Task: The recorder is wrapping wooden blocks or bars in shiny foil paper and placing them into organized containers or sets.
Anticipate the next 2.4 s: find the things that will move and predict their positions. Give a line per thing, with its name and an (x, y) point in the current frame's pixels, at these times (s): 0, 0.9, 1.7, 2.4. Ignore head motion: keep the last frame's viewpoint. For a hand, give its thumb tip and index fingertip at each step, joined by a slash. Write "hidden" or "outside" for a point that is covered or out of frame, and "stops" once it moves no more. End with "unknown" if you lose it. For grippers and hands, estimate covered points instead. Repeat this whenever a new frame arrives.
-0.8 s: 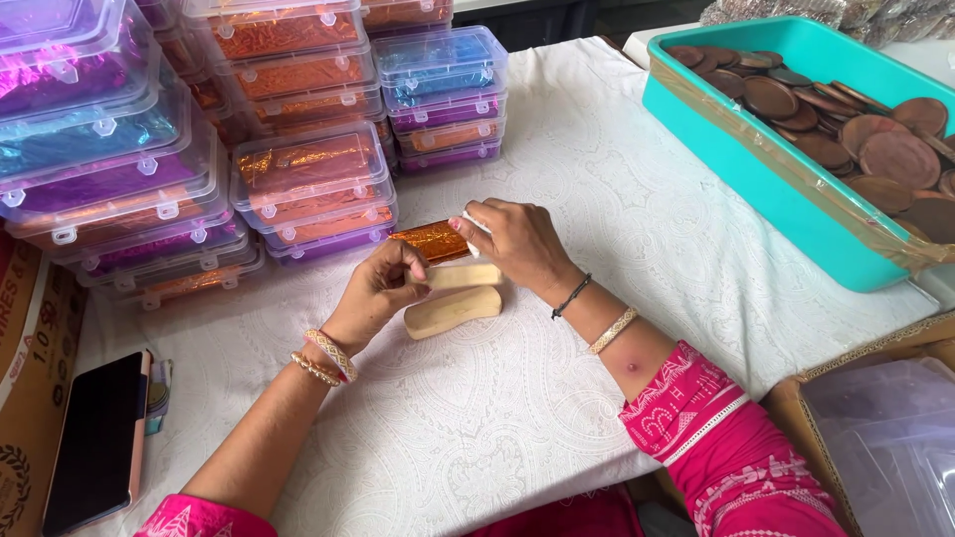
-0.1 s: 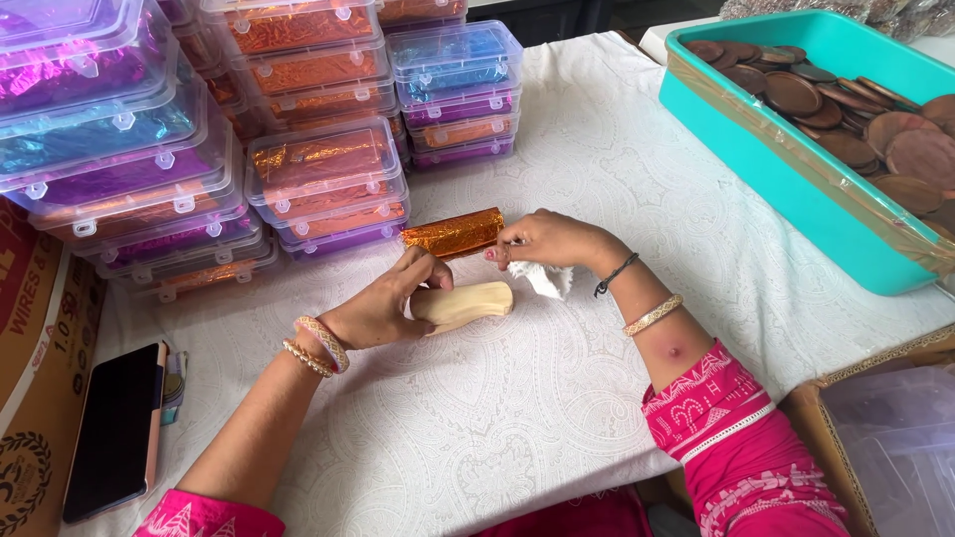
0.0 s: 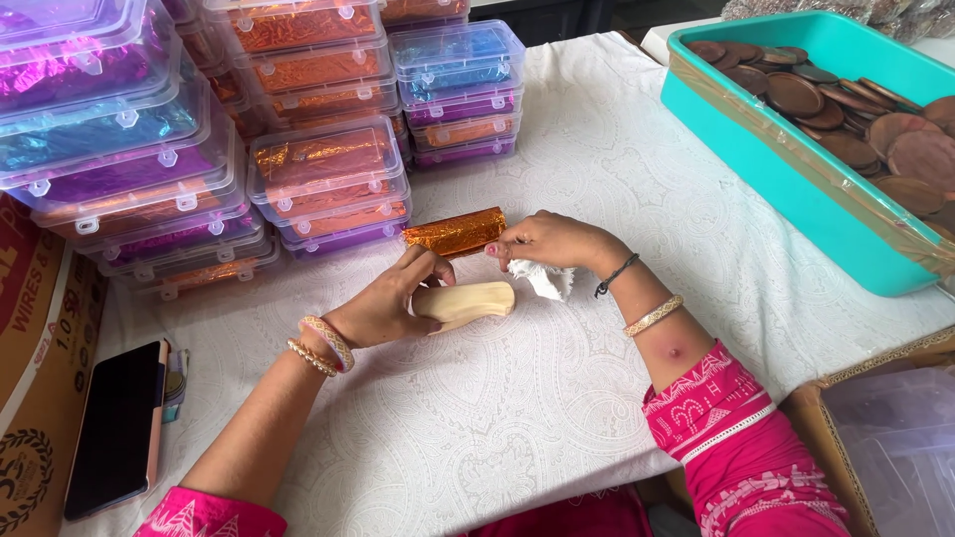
pale wooden block: (464, 309) (469, 299) (468, 289) (468, 289)
pale wooden block: (464, 294) (469, 284) (466, 271) (466, 272)
small white cloth: (543, 277) (551, 291) (493, 234) (532, 260)
left hand: (439, 332)/(450, 286) (448, 323)/(451, 270) (450, 309)/(441, 266) (453, 314)/(436, 269)
right hand: (493, 254)/(506, 268) (513, 314)/(501, 279) (476, 230)/(480, 225) (489, 238)/(500, 234)

